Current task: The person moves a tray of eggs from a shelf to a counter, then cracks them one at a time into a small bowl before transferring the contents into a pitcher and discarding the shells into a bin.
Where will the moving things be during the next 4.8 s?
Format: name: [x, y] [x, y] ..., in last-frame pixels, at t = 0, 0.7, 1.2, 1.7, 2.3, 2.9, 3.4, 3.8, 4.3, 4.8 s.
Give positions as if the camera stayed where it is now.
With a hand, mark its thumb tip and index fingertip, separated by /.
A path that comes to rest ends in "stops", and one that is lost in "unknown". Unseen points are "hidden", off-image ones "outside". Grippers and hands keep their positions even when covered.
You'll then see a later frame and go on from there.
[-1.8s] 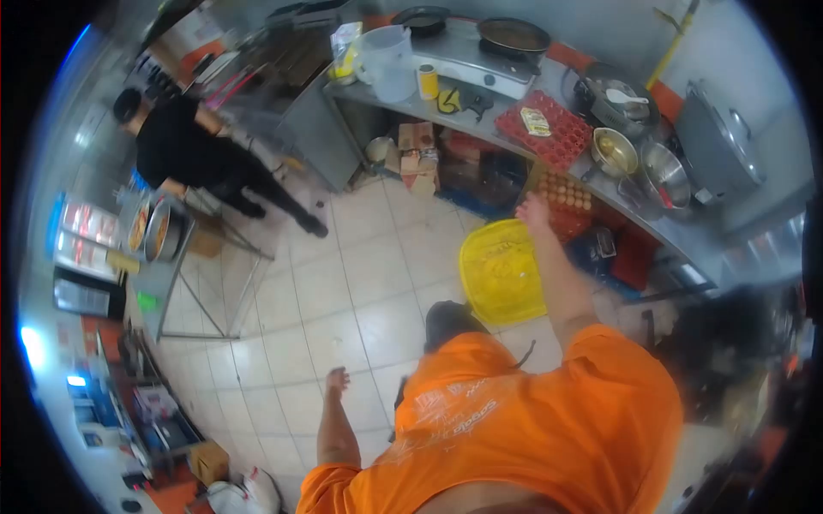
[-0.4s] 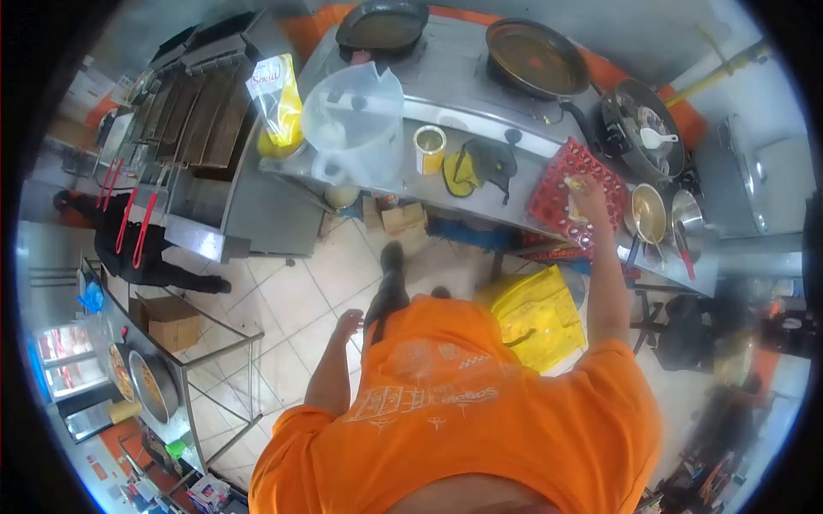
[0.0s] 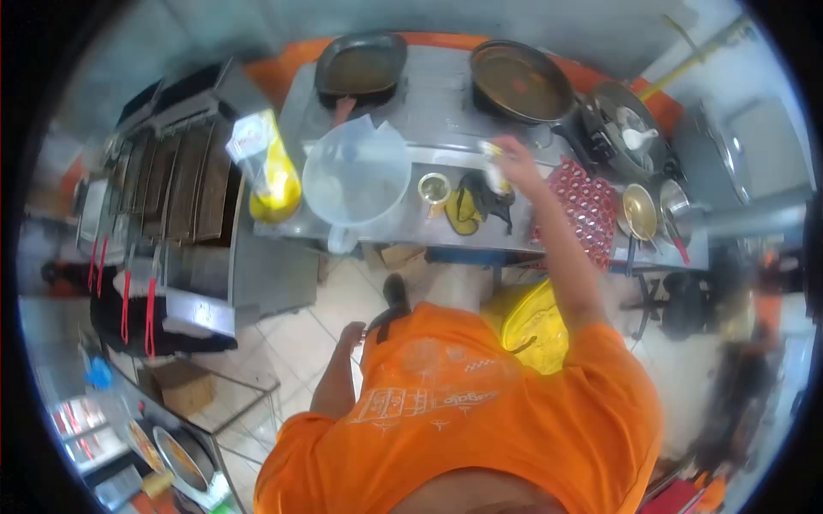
yellow sachet packet: [495, 167] [433, 121] stops
empty red egg tray: [577, 215] [577, 215] [579, 213] [576, 250] [503, 314] [462, 258] stops
stack of red trays with eggs: [565, 254] [565, 254] [565, 254] [565, 254] [565, 254] [565, 254] [565, 254] [563, 237] [552, 238] [561, 261]
left hand: [362, 321]/[366, 324] [331, 298]/[334, 300] [373, 265]/[375, 264] [422, 329]/[420, 324] [428, 318]/[427, 312] [478, 285]/[477, 270] [555, 242]/[543, 242] [547, 233]/[550, 233] [545, 233]/[550, 235] [553, 232]/[553, 234]
right hand: [490, 157]/[490, 141] [521, 192]/[516, 197] [576, 233]/[574, 236] [568, 277]/[568, 276] [511, 349]/[515, 342] [481, 291]/[478, 286] [614, 266]/[608, 266] [600, 236]/[590, 235] [581, 224]/[571, 226] [593, 238]/[582, 239]

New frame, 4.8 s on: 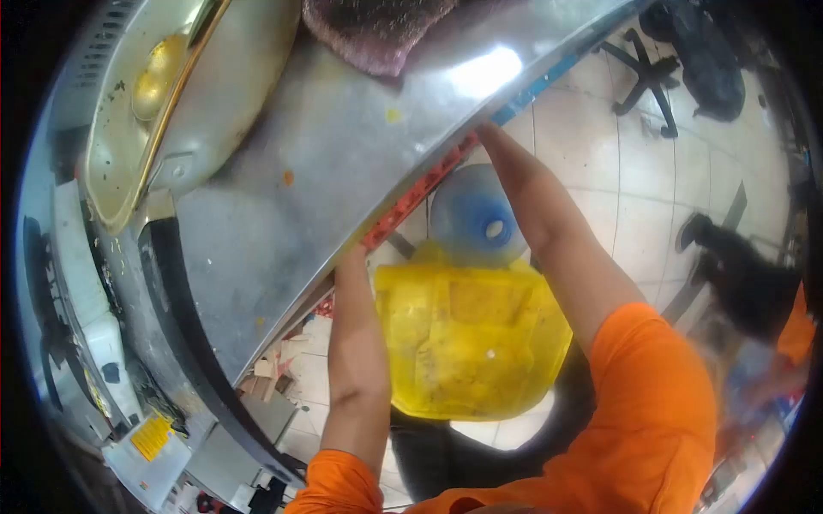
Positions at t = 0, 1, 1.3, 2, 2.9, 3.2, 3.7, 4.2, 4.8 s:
stack of red trays with eggs: [414, 193] [432, 187] [437, 167] [648, 180] outside [178, 491] [125, 440] [110, 459] [95, 430]
round frying pan: [42, 290] [42, 290] [42, 290] [42, 290] [42, 290] [42, 290] [42, 290] [42, 275] [57, 260]
brown egg: hidden hidden [503, 104] [714, 233] outside outside outside hidden hidden
brown egg: hidden hidden hidden [682, 228] outside hidden hidden hidden hidden
brown egg: hidden hidden hidden [703, 230] outside hidden hidden hidden hidden
left hand: [324, 195]/[345, 179] [317, 207]/[332, 189] [343, 163]/[361, 150] [577, 146]/[574, 142] outside/[219, 505] unknown
right hand: [439, 86]/[436, 99] [451, 78]/[443, 89] [489, 68]/[474, 78] [715, 199]/[687, 183] outside outside/[298, 478] outside/[158, 463] outside/[138, 482] outside/[153, 479]

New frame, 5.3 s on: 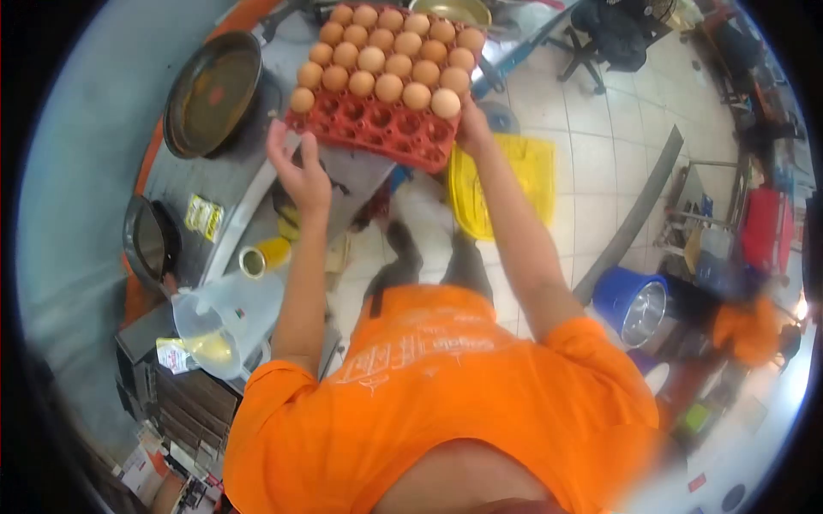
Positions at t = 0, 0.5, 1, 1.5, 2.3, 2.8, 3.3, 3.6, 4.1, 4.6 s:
gray and yellow cloth: [288, 208] [288, 208] [288, 208] [288, 208] [280, 218] [295, 248] [257, 264] [238, 276] [236, 288] [236, 288]
yellow can: [265, 257] [265, 257] [265, 257] [265, 257] [265, 257] [265, 257] [248, 270] [228, 297] stops
clear plastic pitcher: [225, 324] [225, 324] [225, 324] [225, 324] [225, 324] [225, 324] [217, 350] [198, 412] [288, 217] [284, 197]
small white bowl: [229, 325] [229, 325] [229, 325] [229, 325] [229, 331] [262, 402] [243, 434] [230, 506] [231, 315] [221, 286]
left hand: [307, 132]/[278, 119] [390, 196]/[374, 183] [393, 198]/[378, 190] [375, 275]/[362, 266] [244, 329]/[244, 328] [268, 394]/[259, 381] [249, 413]/[244, 404] [234, 484]/[227, 477] [253, 303]/[250, 299] [228, 293]/[231, 281]
right hand: [459, 81]/[441, 84] [457, 89]/[438, 98] [452, 241]/[451, 228] [458, 191]/[462, 187] [291, 214]/[274, 194] [317, 242]/[304, 226] [274, 272]/[260, 238] [259, 284]/[245, 250] [404, 230]/[407, 225] [441, 109]/[435, 81]

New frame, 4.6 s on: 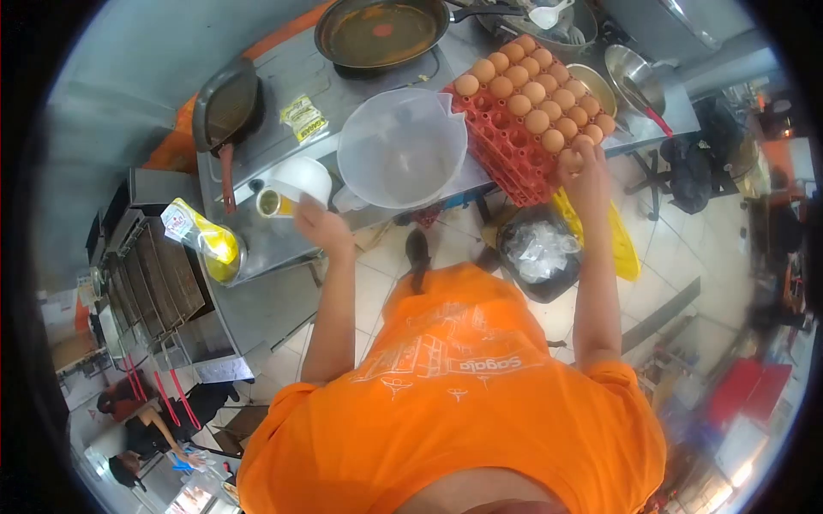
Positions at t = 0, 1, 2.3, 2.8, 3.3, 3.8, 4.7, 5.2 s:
small white bowl: [301, 184] [390, 149] [390, 134] [378, 133] [389, 142] [399, 137] [382, 131] [372, 137]
brown egg: [571, 159] [404, 135] [530, 242] hidden hidden hidden hidden hidden
brown egg: [583, 144] [583, 144] [583, 144] [599, 141] [451, 158] [380, 101] [539, 236] hidden
left hand: [301, 195]/[304, 187] [366, 122]/[381, 131] [360, 116]/[361, 117] [389, 139]/[365, 117] [367, 128]/[372, 125] [366, 117]/[387, 116] [354, 120]/[360, 116] [383, 149]/[367, 118]
right hand: [566, 164]/[574, 141] [397, 150]/[391, 116] [559, 219]/[570, 206] [591, 135]/[597, 122] [434, 173]/[439, 141] [370, 114]/[379, 83] [554, 219]/[564, 201] [534, 126]/[541, 103]

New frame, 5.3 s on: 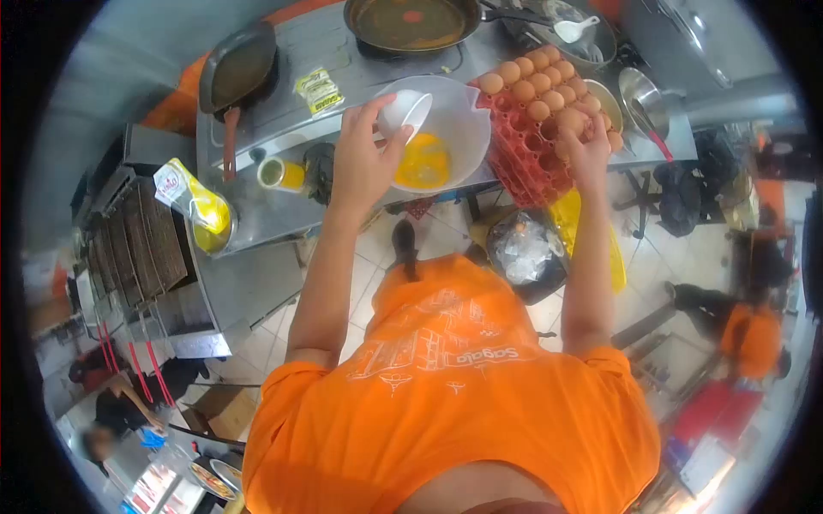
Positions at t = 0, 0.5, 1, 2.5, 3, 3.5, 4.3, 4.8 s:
small white bowl: [405, 116] [429, 119] [469, 116] [406, 119] [425, 120] [443, 122] [439, 105] [400, 115]
brown egg: [571, 122] [484, 145] [466, 80] [526, 240] hidden hidden hidden hidden
brown egg: [565, 149] [565, 149] hidden [550, 150] [485, 154] [449, 100] [533, 237] hidden
left hand: [409, 126]/[394, 95] [401, 105]/[400, 101] [443, 95]/[449, 95] [412, 128]/[392, 99] [404, 113]/[398, 105] [415, 111]/[420, 106] [408, 100]/[428, 99] [406, 120]/[383, 96]
right hand: [559, 123]/[571, 107] [465, 151]/[474, 123] [454, 89]/[470, 64] [532, 151]/[541, 136] [474, 155]/[478, 131] [436, 111]/[440, 84] [556, 233]/[560, 215] [606, 159]/[622, 150]

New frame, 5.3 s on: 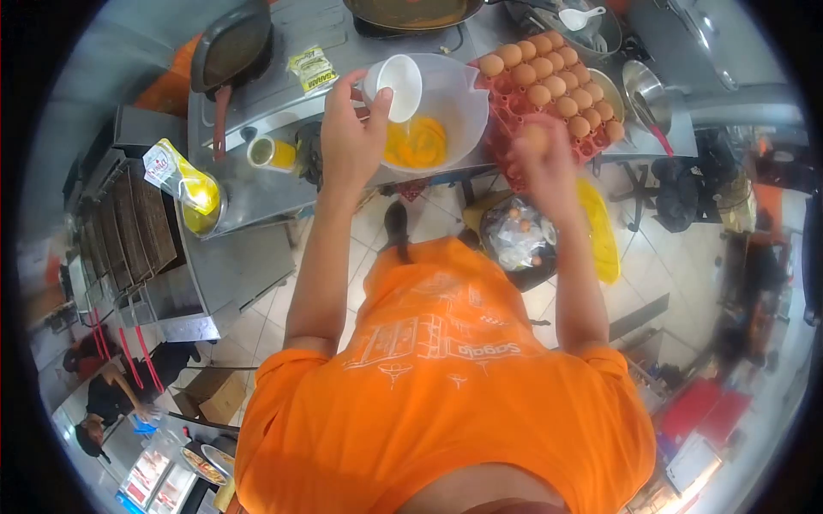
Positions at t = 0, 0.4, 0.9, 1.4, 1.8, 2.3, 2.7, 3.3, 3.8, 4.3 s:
small white bowl: [393, 89] [441, 96] [531, 123] [545, 122] [406, 83] [396, 105] [395, 106] [477, 105] [546, 107] [555, 101]
brown egg: [534, 139] [496, 124] [555, 86] [618, 172] [559, 251] hidden hidden hidden hidden hidden
brown egg: [615, 130] [615, 130] [615, 130] [615, 130] [615, 130] [623, 130] [529, 135] [509, 96] [560, 62] [623, 188]
left hand: [390, 89]/[364, 72] [407, 83]/[403, 78] [505, 98]/[507, 97] [521, 101]/[524, 103] [376, 76]/[381, 74] [394, 117]/[369, 85] [387, 112]/[362, 92] [454, 94]/[446, 88] [527, 90]/[521, 89] [532, 85]/[534, 83]
right hand: [518, 143]/[524, 120] [484, 131]/[489, 105] [545, 93]/[557, 68] [601, 175]/[608, 150] [579, 226]/[590, 217] [627, 126]/[630, 116] [516, 143]/[526, 116] [503, 101]/[499, 82] [561, 68]/[567, 43] [619, 185]/[617, 176]

